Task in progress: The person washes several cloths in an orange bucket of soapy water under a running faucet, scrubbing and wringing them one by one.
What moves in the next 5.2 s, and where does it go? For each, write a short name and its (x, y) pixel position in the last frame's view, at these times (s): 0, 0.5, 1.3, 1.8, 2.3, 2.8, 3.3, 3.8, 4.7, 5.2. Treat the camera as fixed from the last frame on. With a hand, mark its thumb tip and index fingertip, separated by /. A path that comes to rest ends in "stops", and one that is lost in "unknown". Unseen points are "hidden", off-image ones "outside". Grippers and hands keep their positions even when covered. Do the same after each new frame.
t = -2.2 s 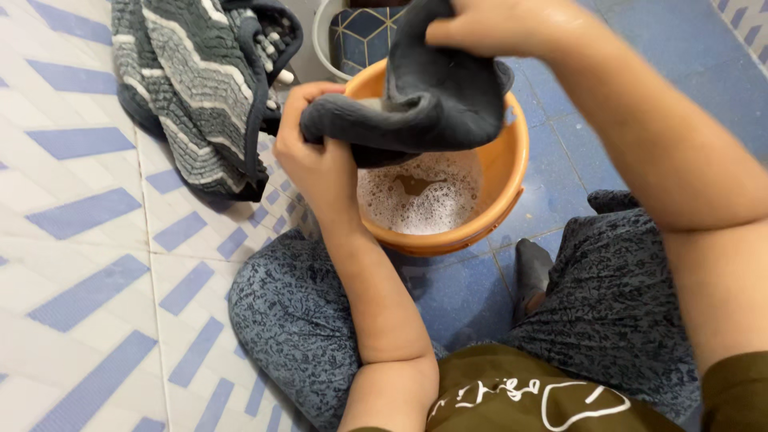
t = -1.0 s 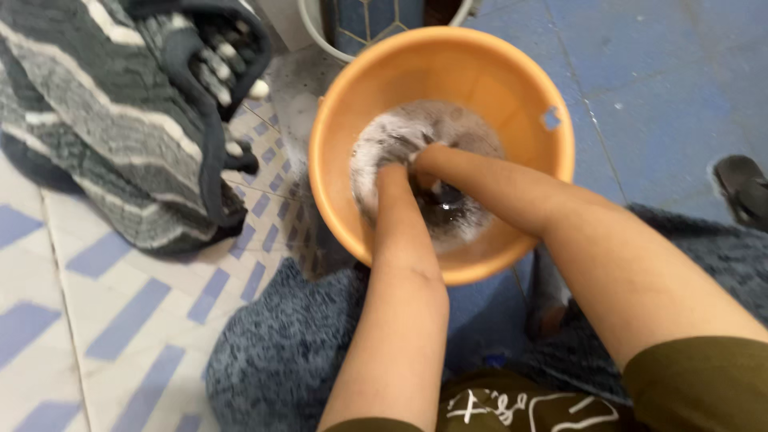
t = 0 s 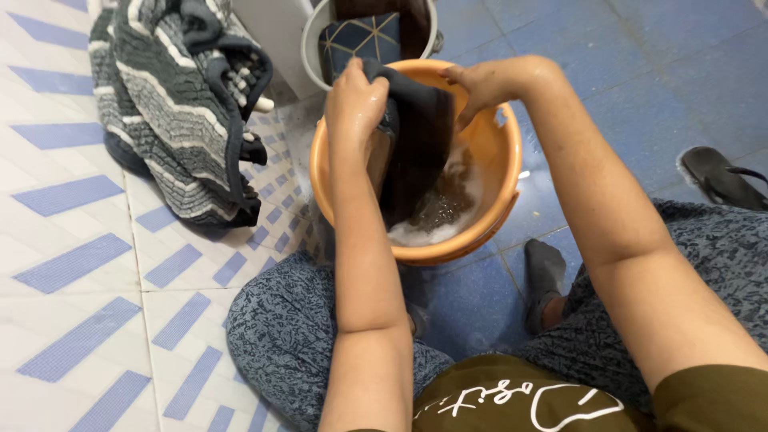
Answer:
dark grey mat: (414, 132) (396, 119) (432, 187) (429, 183) (428, 107) (424, 152) (427, 186) (432, 143) (426, 139) (433, 161)
left hand: (381, 83)/(373, 75) (324, 43)/outside (417, 185)/(406, 184) (407, 153)/(403, 165) (369, 100)/(370, 88) (409, 172)/(417, 168) (416, 183)/(419, 186) (377, 152)/(379, 156) (445, 128)/(407, 95) (438, 138)/(419, 111)
right hand: (465, 130)/(443, 72) (444, 98)/(418, 77) (431, 213)/(422, 192) (422, 172)/(415, 168) (425, 78)/(418, 57) (451, 185)/(447, 176) (436, 206)/(437, 198) (440, 131)/(446, 117) (418, 85)/(409, 79) (390, 125)/(391, 118)

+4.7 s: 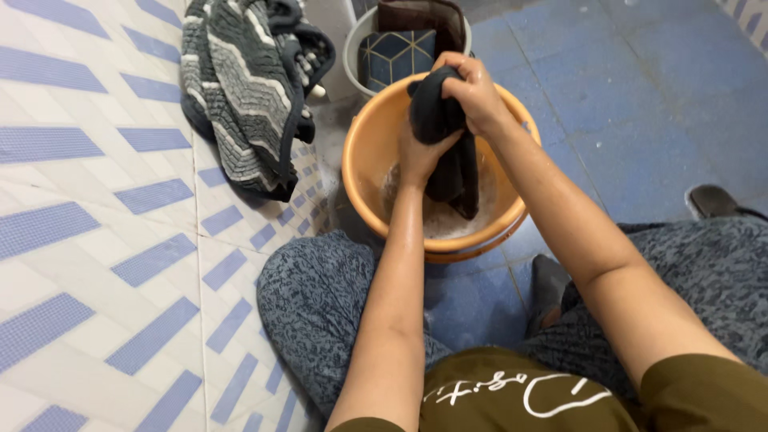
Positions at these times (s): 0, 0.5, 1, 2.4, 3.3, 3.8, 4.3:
dark grey mat: (444, 138) (447, 160) (451, 158) (441, 99) (459, 89) (431, 106) (435, 106)
left hand: (463, 130)/(432, 96) (453, 142)/(438, 116) (461, 132)/(446, 126) (465, 118)/(440, 97) (399, 127)/(424, 130) (409, 104)/(439, 93) (406, 110)/(428, 98)
right hand: (444, 86)/(437, 80) (415, 117)/(416, 112) (421, 80)/(433, 82) (473, 70)/(454, 62) (519, 54)/(509, 38) (441, 100)/(463, 76) (440, 108)/(465, 84)

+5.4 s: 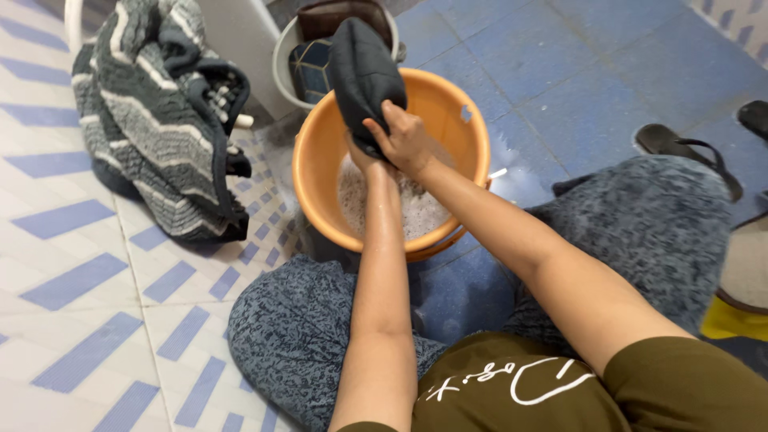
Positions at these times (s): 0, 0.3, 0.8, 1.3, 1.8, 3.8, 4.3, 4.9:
dark grey mat: (365, 84) (357, 31) (594, 49) outside outside hidden hidden hidden
dark brown mat: (336, 17) (336, 17) (336, 17) (336, 17) (336, 17) (360, 60) (368, 81) (383, 120)
left hand: (350, 127)/(369, 113) (351, 77)/(367, 67) (552, 108)/(537, 67) (544, 125)/(542, 77) (509, 113)/(502, 73) (372, 110)/(371, 111) (371, 106)/(366, 107) (360, 136)/(331, 134)
right hand: (368, 122)/(383, 110) (388, 21)/outside (609, 85)/(672, 25) outside outside (369, 46)/(366, 41) unknown

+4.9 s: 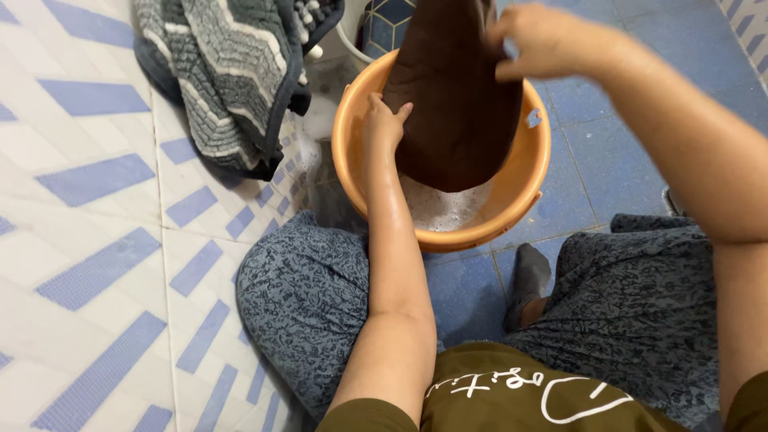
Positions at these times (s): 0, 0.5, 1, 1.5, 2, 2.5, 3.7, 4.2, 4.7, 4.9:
dark brown mat: (454, 96) (444, 154) (440, 205) (432, 140) (493, 107) (441, 155) (416, 186) (464, 168) (447, 124) (450, 135)
left hand: (410, 106)/(379, 95) (403, 190)/(399, 164) (400, 191)/(398, 175) (401, 166)/(401, 152) (421, 119)/(419, 110) (413, 135)/(399, 119) (409, 172)/(398, 165) (467, 145)/(449, 94) (416, 109)/(409, 98) (414, 121)/(423, 116)
right hand: (498, 72)/(494, 51) (440, 188)/(433, 185) (434, 197)/(424, 194) (467, 82)/(460, 67) (520, 69)/(522, 41) (433, 134)/(419, 120) (425, 159)/(418, 154) (460, 69)/(481, 94) (479, 102)/(494, 87) (502, 100)/(454, 93)

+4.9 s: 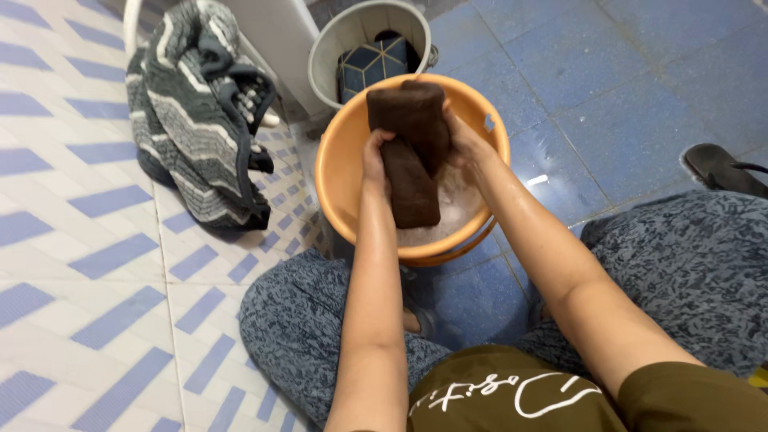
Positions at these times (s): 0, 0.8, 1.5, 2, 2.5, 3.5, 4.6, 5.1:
dark brown mat: (410, 144) (406, 150) (402, 139) (414, 152) (418, 105) (396, 98) (406, 83) (407, 94)
left hand: (386, 138)/(393, 132) (371, 109)/(388, 105) (350, 115)/(335, 102) (378, 108)/(388, 108) (396, 120)/(398, 106) (395, 113)/(392, 107) (365, 118)/(390, 106) (364, 100)/(369, 92)
right hand: (449, 103)/(413, 107) (411, 107)/(398, 109) (407, 104)/(404, 100) (400, 121)/(399, 124) (440, 48)/(415, 51) (427, 93)/(413, 101) (407, 117)/(417, 100) (410, 112)/(414, 95)

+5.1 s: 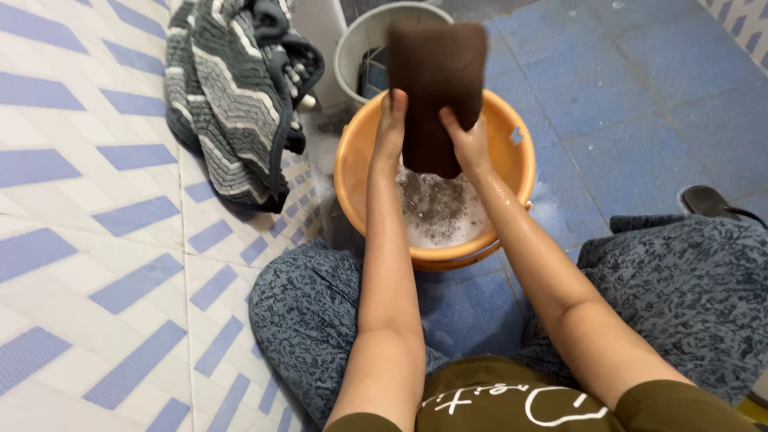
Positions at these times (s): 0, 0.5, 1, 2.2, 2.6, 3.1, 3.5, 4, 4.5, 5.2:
dark brown mat: (436, 94) (435, 95) (441, 120) (439, 160) (424, 128) (436, 96) (566, 54) outside outside outside
left hand: (392, 94)/(394, 89) (417, 97)/(399, 77) (427, 95)/(389, 52) (422, 114)/(428, 115) (368, 102)/(387, 90) (357, 85)/(383, 57) (442, 52)/(494, 26) outside outside outside
right hand: (440, 111)/(443, 96) (491, 71)/(489, 51) (461, 95)/(454, 76) (444, 106)/(440, 119) (437, 89)/(438, 55) (433, 111)/(434, 37) (614, 10)/outside outside outside outside

